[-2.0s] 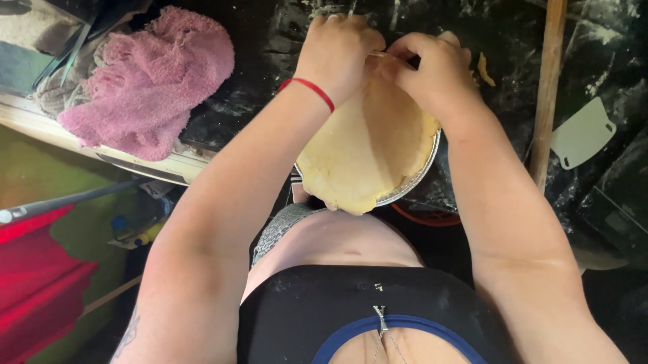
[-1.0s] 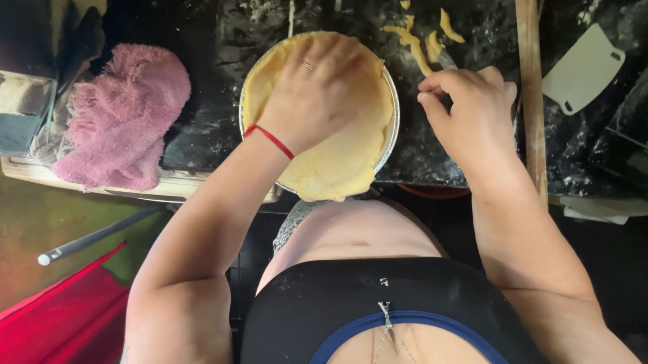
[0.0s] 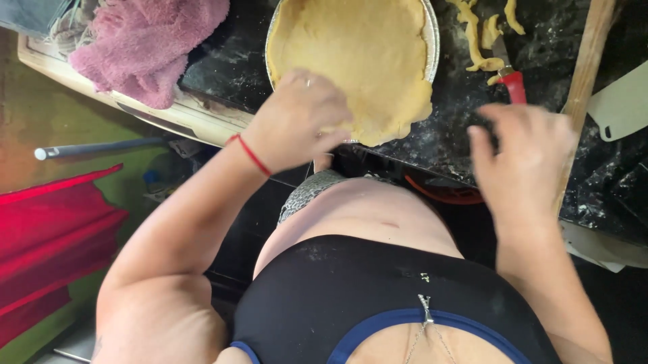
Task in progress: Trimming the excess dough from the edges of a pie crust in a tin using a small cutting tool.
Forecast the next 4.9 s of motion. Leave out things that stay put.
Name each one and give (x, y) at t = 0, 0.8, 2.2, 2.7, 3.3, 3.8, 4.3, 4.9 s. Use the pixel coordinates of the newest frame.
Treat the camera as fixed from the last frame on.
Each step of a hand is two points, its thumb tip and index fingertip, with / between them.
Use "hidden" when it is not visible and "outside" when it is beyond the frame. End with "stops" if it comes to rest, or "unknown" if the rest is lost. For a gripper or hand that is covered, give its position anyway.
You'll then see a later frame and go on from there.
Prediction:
red-handled knife: (512, 81) (416, 128) (415, 90) (435, 52) (541, 31) (429, 49) stops
long strip of dough: hidden hidden hidden (404, 115) (404, 115) (419, 125) (468, 74) (409, 47)
left hand: (348, 131)/(338, 129) (348, 154)/(360, 123) (380, 168)/(394, 72) (389, 167)/(415, 81) (387, 175)/(411, 80) (373, 170)/(385, 83) (379, 162)/(373, 98) (372, 164)/(381, 88)
right hand: (470, 125)/(480, 109) (457, 132)/(437, 110) (478, 69)/(446, 80) (522, 23)/(473, 52) (566, 62)/(579, 20) (433, 129)/(444, 130) (488, 65)/(504, 43) (403, 24)/(421, 2)

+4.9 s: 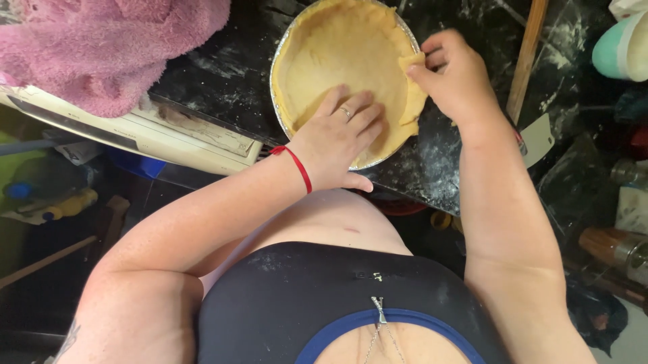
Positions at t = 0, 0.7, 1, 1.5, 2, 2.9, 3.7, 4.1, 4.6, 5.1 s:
red-handled knife: (518, 140) (518, 140) (518, 140) (518, 140) (518, 140) (518, 140) (562, 136) (593, 151) (517, 103) (474, 94)
long strip of dough: (413, 89) (414, 87) (413, 82) (415, 79) (422, 82) (427, 92) hidden hidden hidden hidden
left hand: (371, 189)/(382, 120) (372, 186)/(381, 121) (373, 185)/(382, 120) (376, 186)/(378, 122) (383, 163)/(409, 95) (387, 188)/(415, 119) (404, 185)/(425, 109) (422, 147)/(424, 83) (411, 128)/(413, 57) (410, 132)/(415, 55)
right hand: (409, 68)/(422, 51) (399, 52)/(409, 51) (396, 41)/(405, 42) (402, 38)/(411, 39) (409, 112)/(419, 122) (410, 135)/(415, 148) (488, 139)/(512, 112) (505, 147)/(531, 121) (459, 113)/(470, 69) (453, 108)/(453, 67)

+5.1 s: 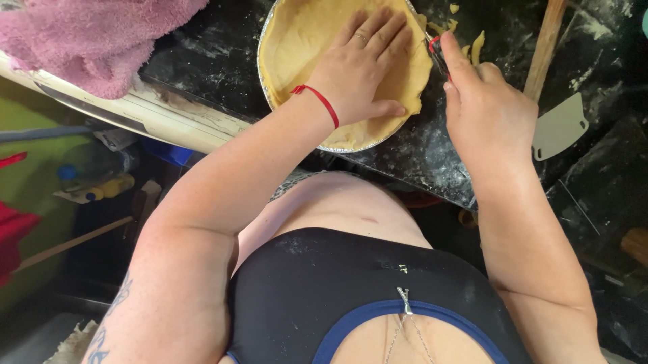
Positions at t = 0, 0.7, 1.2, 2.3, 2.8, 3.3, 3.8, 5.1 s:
red-handled knife: (437, 55) (439, 84) (434, 97) (431, 104) (423, 109) (412, 125) (449, 142) (450, 135)
left hand: (407, 112)/(411, 27) (411, 115)/(410, 29) (416, 129)/(420, 45) (399, 155)/(421, 75) (402, 154)/(422, 73) (400, 155)/(420, 72) (396, 156)/(420, 74) (382, 159)/(416, 86)
right hand: (453, 85)/(449, 37) (444, 115)/(455, 66) (435, 124)/(452, 77) (429, 136)/(445, 90) (415, 151)/(444, 105) (402, 163)/(431, 123) (433, 174)/(469, 140) (424, 108)/(423, 103)

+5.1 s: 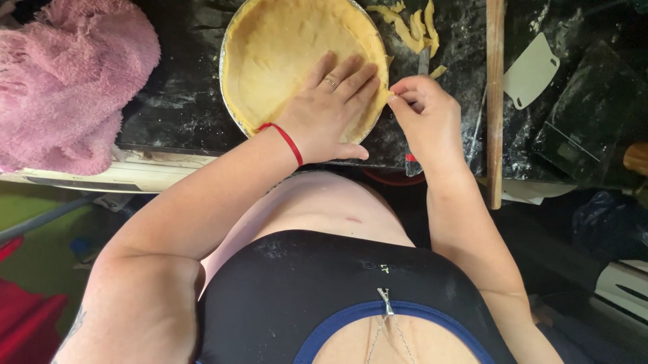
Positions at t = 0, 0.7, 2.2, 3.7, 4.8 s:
small bit of dough: (389, 95) (452, 79) hidden (454, 86) (454, 86)
left hand: (368, 156)/(380, 78) (395, 118)/(374, 78) (402, 129)/(390, 90) (336, 152)/(330, 156) (333, 176)/(324, 166)
right hand: (393, 98)/(391, 94) (460, 77)/(457, 77) (425, 101)/(403, 86) (373, 164)/(358, 155) (360, 164)/(349, 154)

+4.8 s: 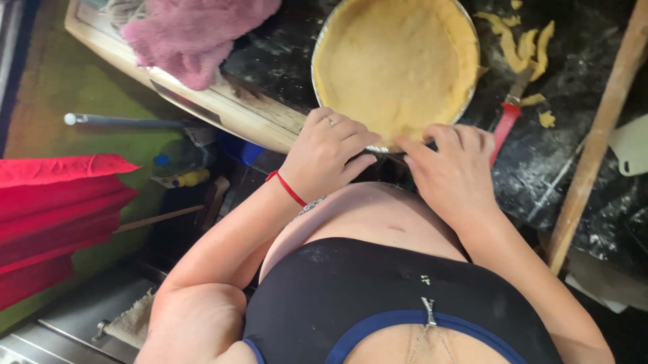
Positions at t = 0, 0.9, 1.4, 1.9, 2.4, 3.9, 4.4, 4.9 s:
left hand: (378, 153)/(373, 142) (326, 105)/(316, 67) (319, 106)/(311, 45) (312, 127)/(317, 84) (301, 116)/(305, 84) (324, 60)/outside (348, 48)/outside outside
right hand: (410, 159)/(402, 143) (402, 143)/(382, 140) (402, 145)/(382, 143) (336, 136)/(335, 97) (329, 116)/(324, 97) (390, 136)/(390, 121) (430, 149)/(433, 136) (477, 161)/(480, 147)

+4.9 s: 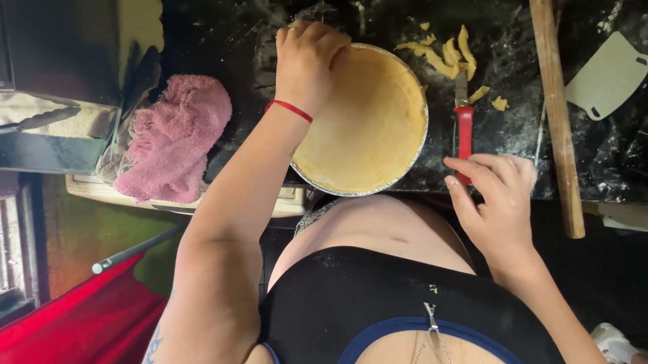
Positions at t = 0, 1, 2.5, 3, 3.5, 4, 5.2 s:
left hand: (338, 46)/(348, 48) (343, 68)/(349, 29) (377, 175)/(368, 122) (374, 140)/(351, 81) (379, 136)/(351, 75) (379, 136)/(352, 74) (401, 173)/(400, 111)
right hand: (452, 175)/(449, 162) (512, 127)/(504, 116) (356, 62)/(358, 61) (348, 71)/(346, 77) (380, 54)/(347, 57) (382, 67)/(359, 64) (431, 106)/(401, 96)

